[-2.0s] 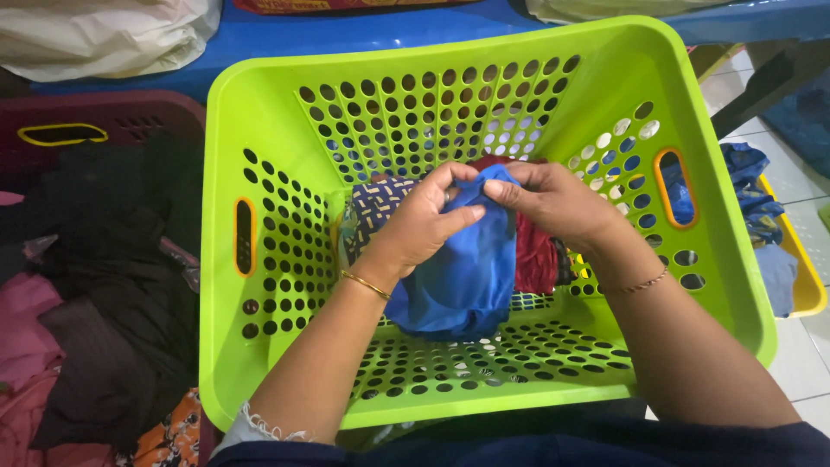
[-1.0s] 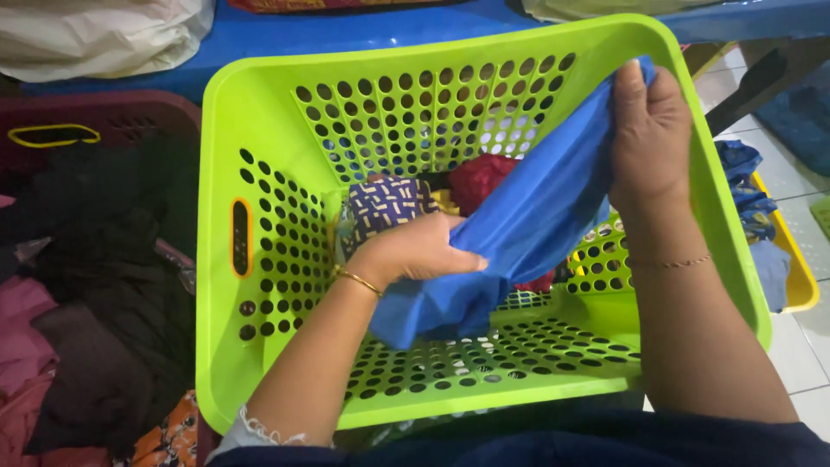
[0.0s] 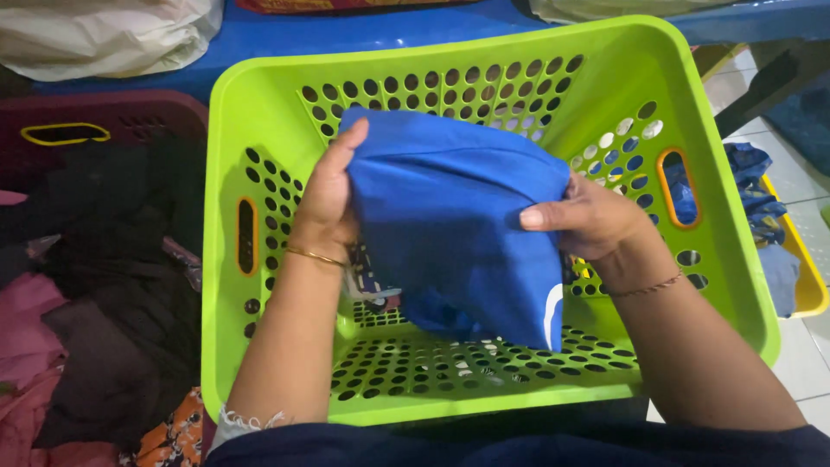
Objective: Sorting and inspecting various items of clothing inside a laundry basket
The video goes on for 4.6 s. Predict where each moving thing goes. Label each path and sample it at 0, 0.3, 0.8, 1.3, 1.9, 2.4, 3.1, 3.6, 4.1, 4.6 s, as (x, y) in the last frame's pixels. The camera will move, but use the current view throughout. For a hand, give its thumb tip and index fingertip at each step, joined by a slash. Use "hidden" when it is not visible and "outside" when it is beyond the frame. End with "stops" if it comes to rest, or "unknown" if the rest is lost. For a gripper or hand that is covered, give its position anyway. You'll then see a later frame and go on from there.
blue garment with white print: (454, 221) (542, 167) (487, 203) (447, 195) (459, 188) (484, 201) (525, 163) (507, 227) (493, 202) (488, 191)
left hand: (361, 123)/(386, 127) (398, 146)/(398, 155) (449, 156)/(448, 144) (437, 165)/(397, 101) (408, 157)/(384, 123) (459, 181)/(429, 156) (483, 108)/(458, 82) (474, 332)/(473, 306) (458, 213)/(433, 174) (477, 234)/(473, 213)
right hand: (518, 223)/(494, 161) (598, 122)/(557, 79) (558, 132)/(534, 132) (498, 172)/(483, 135) (521, 194)/(512, 154) (526, 183)/(584, 121) (622, 40)/(621, 35) (583, 255)/(567, 253) (521, 217)/(513, 152) (518, 196)/(491, 190)

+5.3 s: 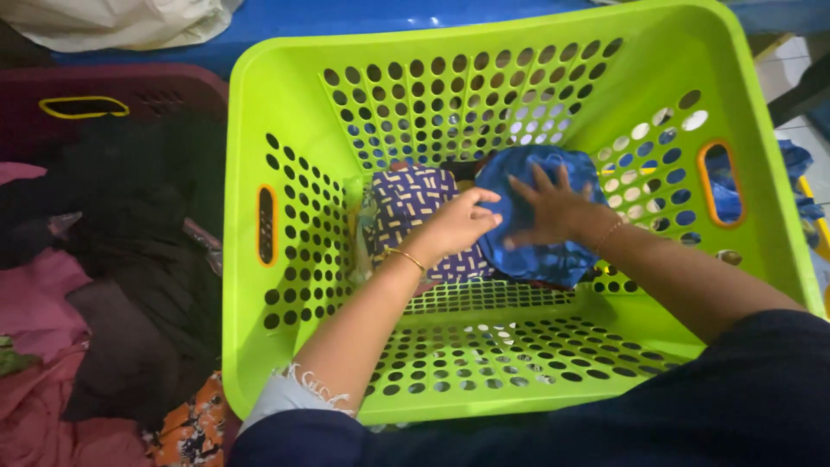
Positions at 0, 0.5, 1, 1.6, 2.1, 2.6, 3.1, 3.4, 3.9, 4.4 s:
blue garment with white print: (538, 218) (538, 221) (530, 281) (519, 295) (558, 284) stops
dark brown garment: (132, 331) (132, 331) (132, 331) (132, 331) (170, 307) (129, 250) (473, 114) (568, 139) (571, 163) (581, 181)
left hand: (501, 221)/(499, 200) (422, 277)/(438, 237) (416, 268)/(418, 226) (425, 243)/(429, 200) (198, 299)/(136, 257) (65, 230)/(44, 187) (437, 186)/(395, 143) (515, 127)/(489, 128) (536, 94)/(521, 100) (571, 189)/(545, 136)
right hand: (507, 246)/(511, 180) (556, 255)/(514, 203) (504, 324)/(496, 283) (469, 270)/(473, 261) (228, 257)/(193, 215) (158, 274)/(129, 206) (431, 64)/(428, 73) (577, 93)/(589, 84) (548, 152)/(549, 130) (636, 98)/(601, 103)

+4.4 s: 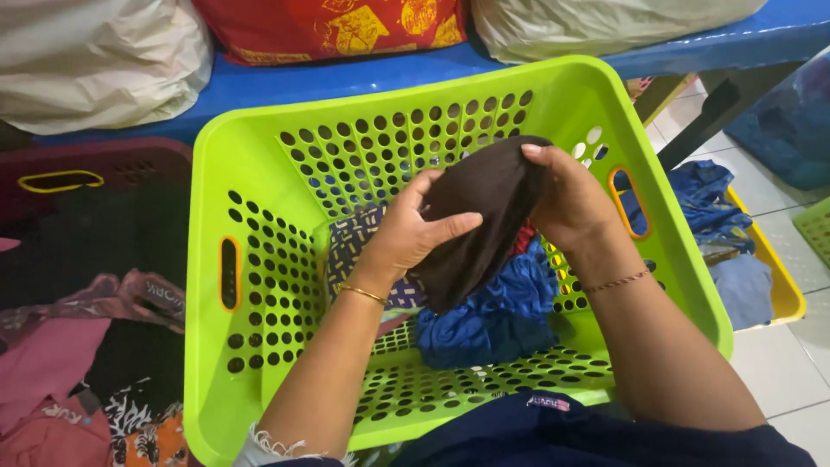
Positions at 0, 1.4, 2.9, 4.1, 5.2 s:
dark brown garment: (473, 221) (446, 229) (452, 233) (445, 211) (445, 203)
left hand: (485, 225)/(462, 181) (436, 178)/(428, 166) (396, 176)/(389, 156) (424, 160)/(405, 134) (412, 153)/(377, 139)
right hand: (532, 145)/(510, 149) (454, 221)/(448, 218) (480, 192)/(480, 184) (489, 180)/(494, 175) (505, 162)/(510, 161)

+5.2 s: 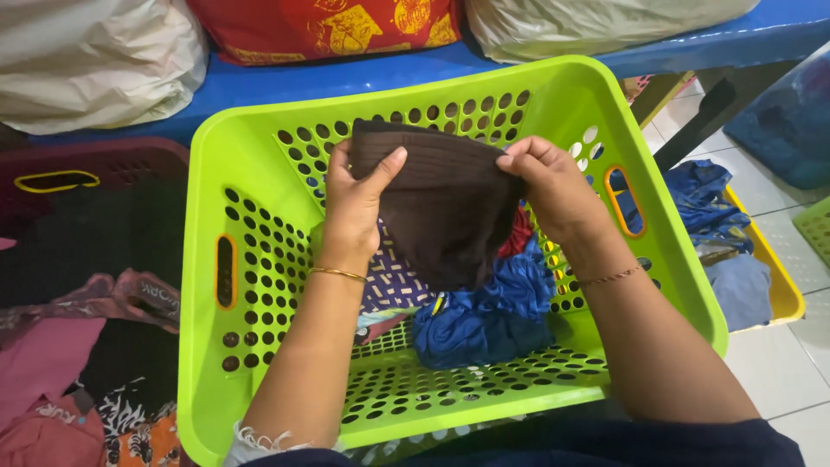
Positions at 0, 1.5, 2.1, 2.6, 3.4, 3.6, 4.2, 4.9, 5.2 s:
dark brown garment: (441, 201) (443, 251) (441, 265) (439, 264) (444, 258) (425, 258) (513, 188) (459, 226) (467, 201)
left hand: (408, 152)/(373, 138) (433, 219)/(423, 222) (444, 228)/(424, 220) (426, 227)/(450, 181) (435, 226)/(453, 160) (414, 207)/(428, 134) (448, 212)/(451, 194) (414, 165)/(394, 142) (386, 152)/(370, 127)
right hand: (501, 161)/(506, 160) (475, 203)/(465, 179) (467, 217)/(453, 205) (460, 200)/(455, 193) (448, 216)/(441, 192) (456, 214)/(460, 214) (581, 102)/(575, 109) (476, 180)/(474, 170) (530, 134)/(529, 135)

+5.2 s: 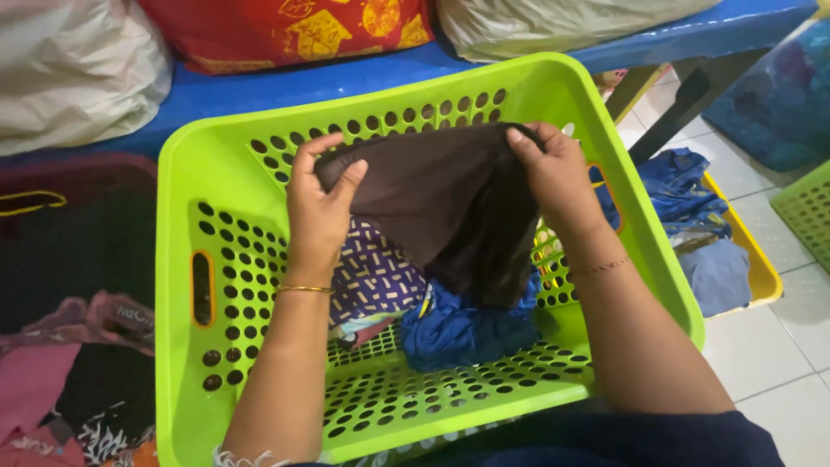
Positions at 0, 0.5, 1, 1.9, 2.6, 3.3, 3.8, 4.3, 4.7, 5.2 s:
dark brown garment: (447, 205) (450, 201) (464, 214) (472, 213) (451, 232) (452, 222) (452, 233) (460, 231) (455, 233) (406, 200)
left hand: (362, 159)/(345, 134) (358, 162)/(345, 146) (396, 174)/(391, 171) (442, 197)/(427, 169) (427, 181)/(433, 169) (395, 181)/(410, 179) (411, 177)/(426, 165) (419, 168)/(427, 153) (439, 212)/(419, 176) (325, 139)/(310, 129)
right hand: (507, 135)/(507, 136) (506, 137)/(503, 132) (499, 149)/(498, 133) (483, 161)/(487, 151) (443, 200)/(445, 180) (471, 170)/(463, 160) (437, 199)/(450, 188) (451, 207)/(448, 177) (461, 210)/(448, 180) (457, 191)/(451, 176)

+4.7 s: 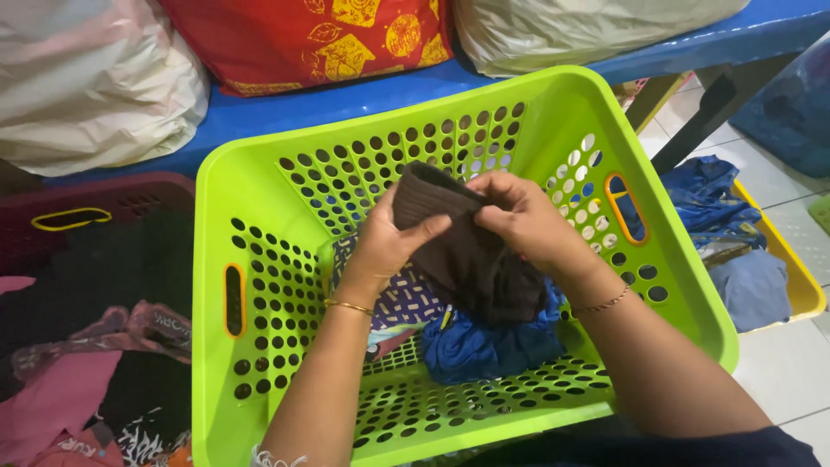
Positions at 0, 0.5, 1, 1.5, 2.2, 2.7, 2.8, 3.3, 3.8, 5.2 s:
dark brown garment: (467, 246) (418, 215) (493, 221) (428, 208) (485, 250) (447, 282) (444, 283) (449, 238) (462, 244) (481, 240)
left hand: (450, 227)/(431, 191) (339, 159)/(325, 150) (507, 267)/(482, 203) (394, 177)/(418, 162) (456, 221)/(414, 160) (457, 223)/(458, 227) (449, 215)/(452, 226) (416, 196)/(419, 190) (433, 207)/(418, 196) (445, 230)/(444, 218)
right hand: (473, 224)/(460, 194) (468, 205)/(462, 190) (500, 166)/(495, 149) (453, 252)/(446, 199) (475, 202)/(470, 197) (454, 259)/(442, 218) (454, 266)/(442, 211) (526, 150)/(519, 136) (530, 141)/(523, 133) (562, 136)/(538, 127)

